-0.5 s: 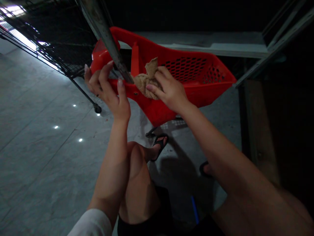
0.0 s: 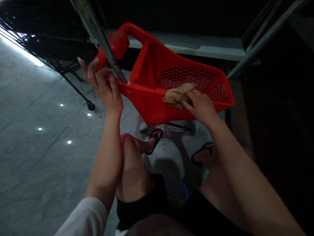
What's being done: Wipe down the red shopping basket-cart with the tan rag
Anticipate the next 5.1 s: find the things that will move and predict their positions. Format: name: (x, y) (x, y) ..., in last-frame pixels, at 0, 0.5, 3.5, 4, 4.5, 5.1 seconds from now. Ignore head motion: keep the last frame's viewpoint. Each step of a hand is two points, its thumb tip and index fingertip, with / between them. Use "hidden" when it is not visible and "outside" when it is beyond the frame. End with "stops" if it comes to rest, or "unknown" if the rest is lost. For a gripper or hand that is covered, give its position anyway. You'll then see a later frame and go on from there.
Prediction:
red shopping basket-cart: (169, 85) (191, 105) (189, 142) (192, 147) (192, 144) (191, 141)
tan rag: (179, 95) (174, 113) hidden (153, 150) (156, 151) (152, 145)
left hand: (113, 78)/(110, 68) (174, 111)/(173, 107) (150, 161)/(148, 166) (153, 162)/(148, 139) unknown
right hand: (182, 102)/(182, 98) (177, 123)/(176, 107) unknown

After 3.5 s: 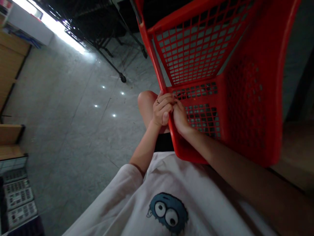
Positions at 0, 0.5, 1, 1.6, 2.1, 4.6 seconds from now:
red shopping basket-cart: (218, 82) (219, 78) (220, 77) (221, 75) (221, 73) (241, 70)
tan rag: hidden (177, 98) (180, 100) (176, 92) (179, 111) (185, 97)
left hand: (173, 103)/(171, 112) (176, 100)/(171, 77) unknown

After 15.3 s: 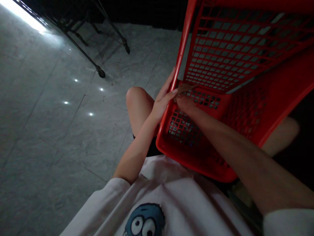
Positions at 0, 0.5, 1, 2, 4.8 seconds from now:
red shopping basket-cart: (221, 95) (229, 101) (226, 102) (231, 109) (228, 104)
tan rag: hidden (165, 137) (167, 139) (171, 120) (181, 130)
left hand: (179, 90)/(181, 68) (178, 90)/(180, 68) (175, 104)/(177, 85) (164, 130)/(165, 112) (183, 134)/(182, 132)

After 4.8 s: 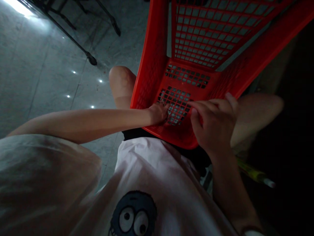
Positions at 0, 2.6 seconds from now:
red shopping basket-cart: (199, 75) (198, 67)
tan rag: (166, 113) (158, 117)
left hand: (167, 116)/(167, 115) (153, 119)/(152, 118)

